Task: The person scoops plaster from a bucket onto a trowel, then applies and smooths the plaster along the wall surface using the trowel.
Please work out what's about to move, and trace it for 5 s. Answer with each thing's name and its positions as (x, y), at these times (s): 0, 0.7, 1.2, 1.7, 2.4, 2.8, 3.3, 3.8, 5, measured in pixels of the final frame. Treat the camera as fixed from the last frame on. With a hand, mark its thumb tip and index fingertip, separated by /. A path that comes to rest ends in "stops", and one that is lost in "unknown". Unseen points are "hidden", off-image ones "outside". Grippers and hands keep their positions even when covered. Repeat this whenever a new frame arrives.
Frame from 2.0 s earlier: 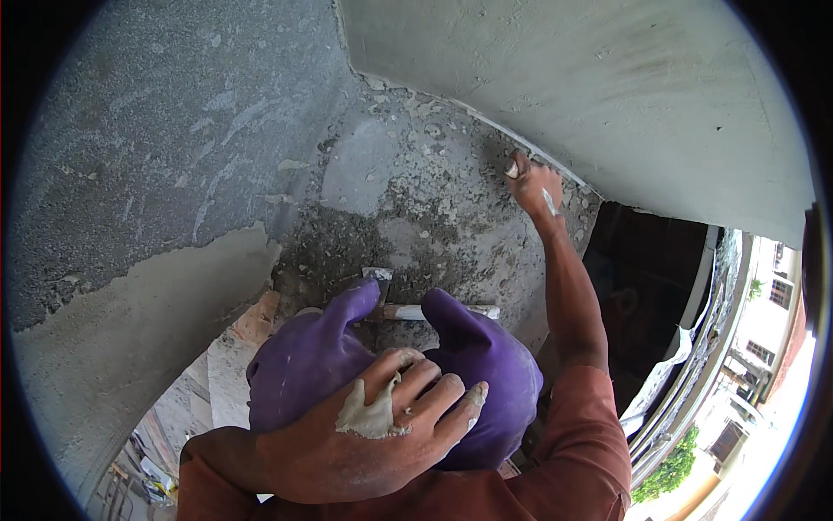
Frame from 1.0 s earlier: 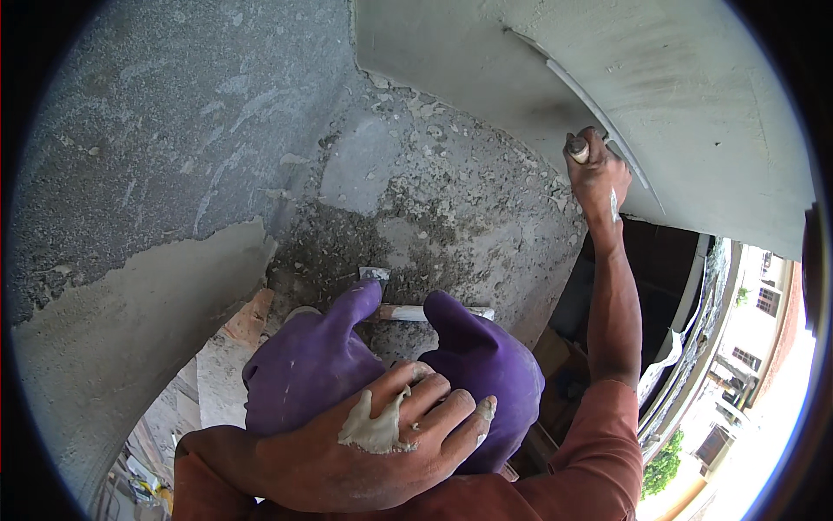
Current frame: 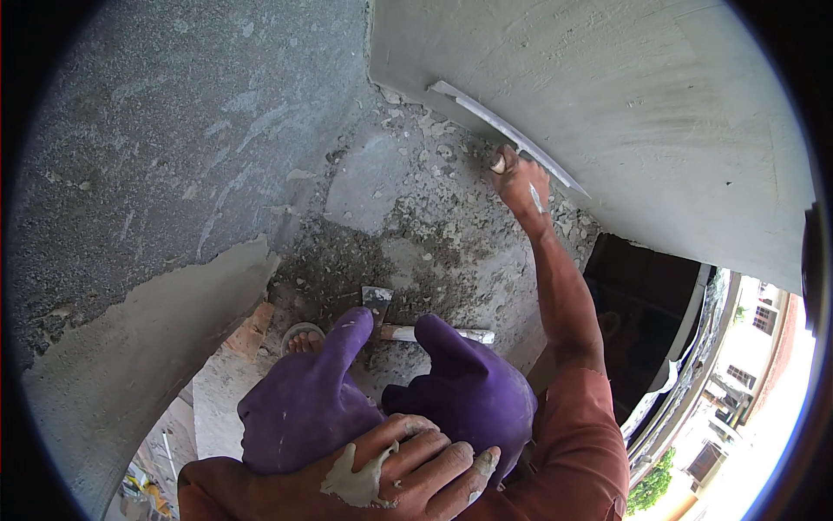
large rectangular steel finishing trowel: (513, 134) (594, 101) (485, 139) (552, 74) (565, 185) (549, 185) (603, 159) (570, 183) (575, 201)
left hand: (459, 493)/(497, 457) (458, 483)/(492, 452) (437, 497)/(483, 457) (451, 496)/(487, 459) (437, 497)/(474, 471) (439, 493)/(482, 457) (439, 493)/(482, 456) (446, 483)/(480, 452) (438, 490)/(478, 451)
right hand: (496, 165)/(500, 154) (549, 134)/(566, 144) (466, 164)/(473, 154) (521, 114)/(534, 109) (541, 210)/(546, 199) (531, 209)/(534, 195) (582, 198)/(591, 191) (551, 203)/(558, 201) (558, 221)/(561, 211)

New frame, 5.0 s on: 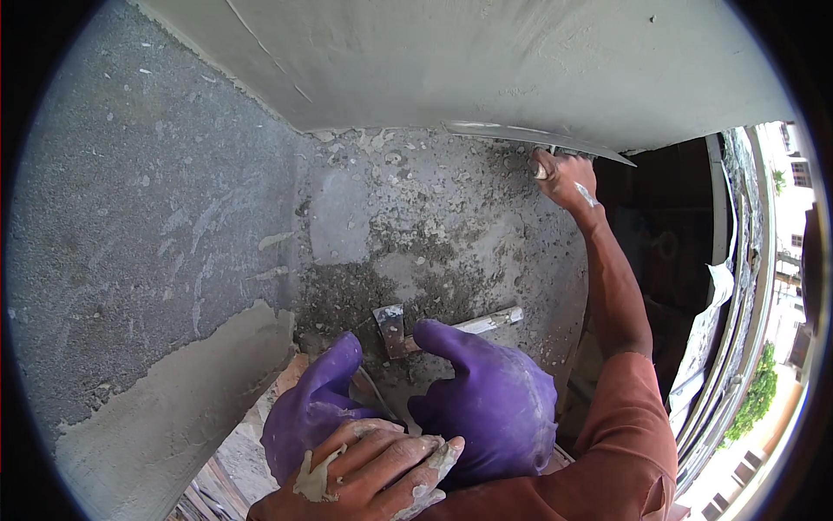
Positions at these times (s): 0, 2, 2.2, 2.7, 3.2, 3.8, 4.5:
large rectangular steel finishing trowel: (547, 138) (575, 117) (603, 97) (576, 204) (591, 201) (525, 181) (395, 120)
right hand: (540, 166)/(538, 156) (576, 154)/(576, 143) (594, 135)/(607, 137) (564, 209)/(569, 218) (559, 210)/(572, 217) (555, 189)/(529, 194) (411, 127)/(399, 131)

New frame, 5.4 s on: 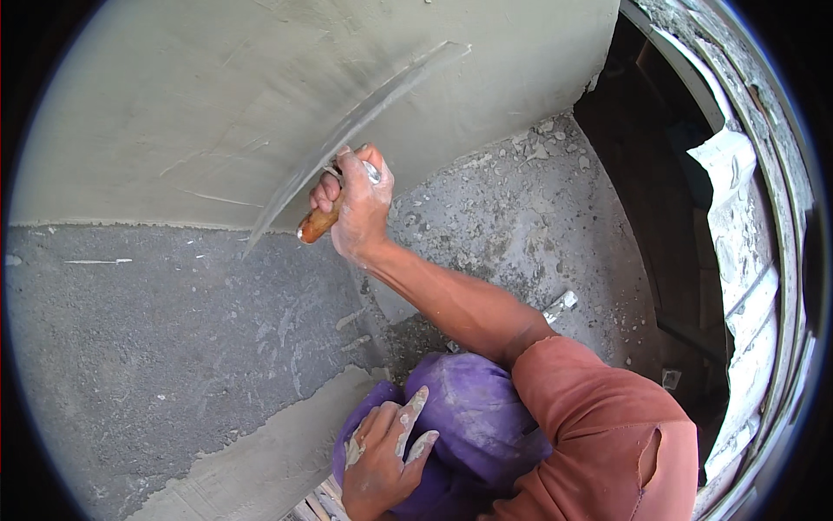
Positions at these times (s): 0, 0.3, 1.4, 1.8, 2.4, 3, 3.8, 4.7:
large rectangular steel finishing trowel: (341, 137) (428, 175) (461, 151) (434, 93) (555, 239) hidden hidden hidden
left hand: (432, 436)/(425, 393) (427, 438)/(417, 398) (426, 426)/(414, 388) (431, 423)/(421, 385) (465, 397)/(462, 379) outside unknown
right hand: (344, 150)/(354, 168) (439, 176)/(437, 180) (472, 154)/(472, 161) (440, 105)/(453, 121) (574, 206)/(542, 196) unknown

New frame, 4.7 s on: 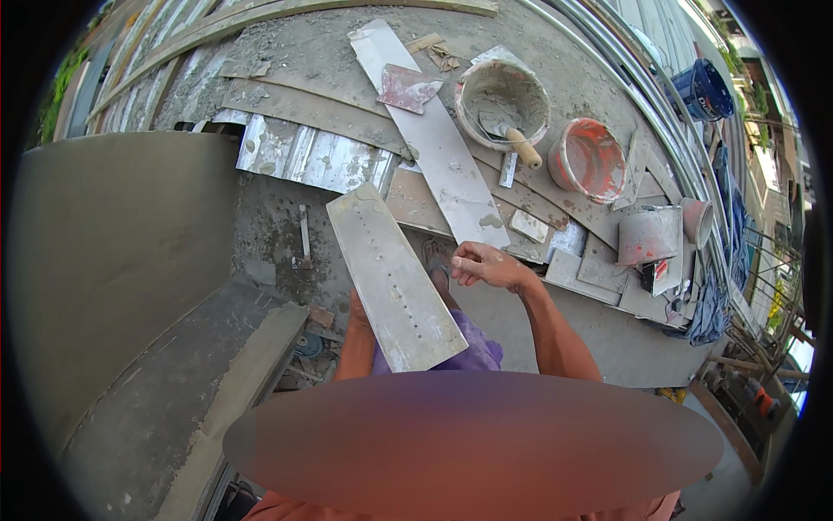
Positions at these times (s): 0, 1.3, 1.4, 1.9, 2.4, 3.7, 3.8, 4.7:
large rectangular steel finishing trowel: (394, 279) (368, 303) (371, 300) (377, 296) (380, 264) (460, 143) (456, 146) (378, 251)
small pointed trowel with wooden handle: (509, 134) (516, 105) (516, 110) (503, 118) (508, 118) (588, 197) (592, 192) (503, 132)
left hand: (390, 278)/(410, 271) (369, 306)/(385, 300) (369, 302)/(385, 296) (373, 289)/(389, 283) (373, 249)/(386, 242) (387, 119)/(394, 122) (358, 128)/(368, 125) (327, 269)/(335, 243)
right hand: (453, 264)/(450, 262) (537, 121)/(532, 105) (531, 122)/(530, 107) (520, 131)/(523, 119) (544, 145)/(548, 150) (570, 261)/(587, 250) (574, 259)/(593, 247) (420, 243)/(409, 240)

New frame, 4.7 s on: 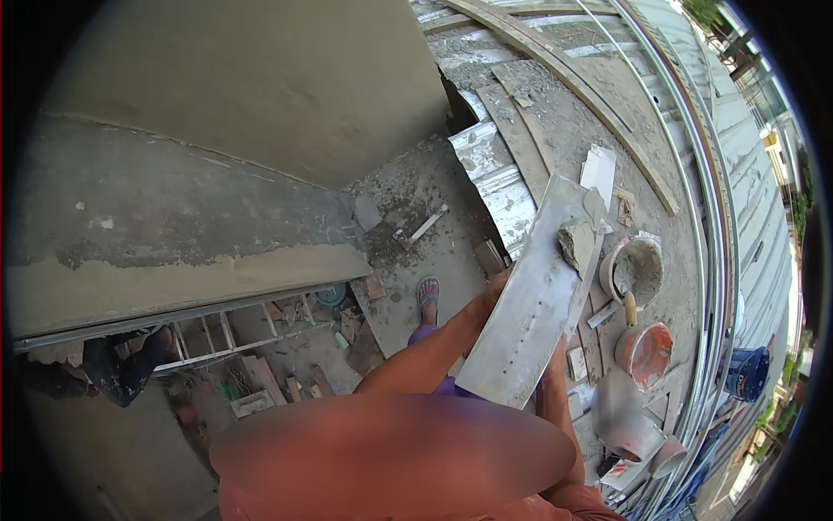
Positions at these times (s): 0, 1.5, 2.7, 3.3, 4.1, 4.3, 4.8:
large rectangular steel finishing trowel: (534, 294) (417, 192) (386, 142) (392, 153) (389, 163) (385, 156) (364, 140)
left hand: (522, 277)/(538, 270) (371, 309)/(371, 310) (366, 229)/(365, 218) unknown
right hand: (546, 312)/(536, 305) (417, 184)/(408, 188) (385, 143)/(391, 148) (398, 152)/(398, 159) (389, 164)/(392, 166) (388, 159)/(391, 162) (360, 150)/(365, 155)

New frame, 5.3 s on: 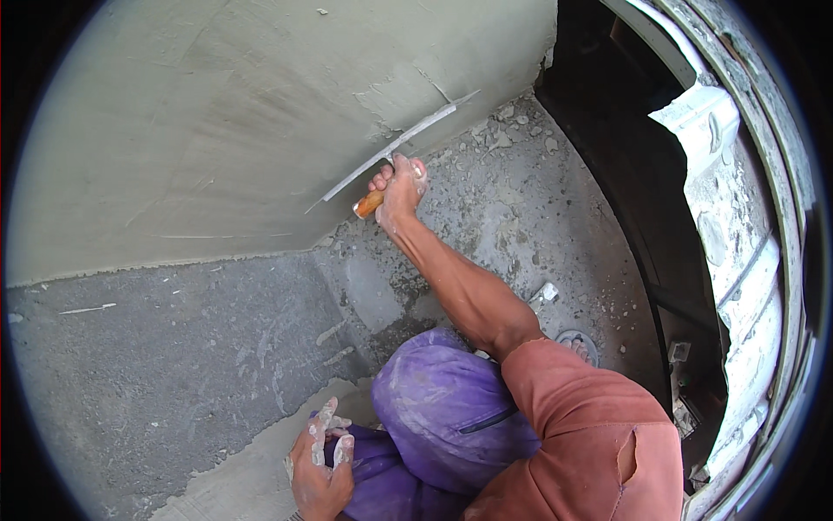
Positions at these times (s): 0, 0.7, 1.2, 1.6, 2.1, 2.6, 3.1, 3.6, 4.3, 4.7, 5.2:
large rectangular steel finishing trowel: (389, 150) (397, 195) (359, 167) (365, 171) (376, 154) (395, 145) (421, 146) (342, 104) (433, 154) (405, 127) (398, 126)
left hand: (347, 438)/(332, 405) (345, 431)/(331, 400) (345, 435)/(328, 406) (347, 422)/(332, 393) (346, 429)/(337, 400) (345, 420)/(334, 390) (347, 422)/(334, 392) (349, 414)/(339, 382) (349, 415)/(335, 388) (346, 415)/(335, 385) (354, 408)/(342, 376)
right hand: (397, 154)/(407, 165) (403, 206)/(410, 212) (356, 178)/(365, 189) (357, 185)/(368, 199) (381, 161)/(394, 172) (384, 155)/(392, 169) (428, 149)/(439, 158) (342, 135)/(358, 151) (437, 159)/(446, 166) (407, 139)/(417, 152) (382, 146)/(393, 160)

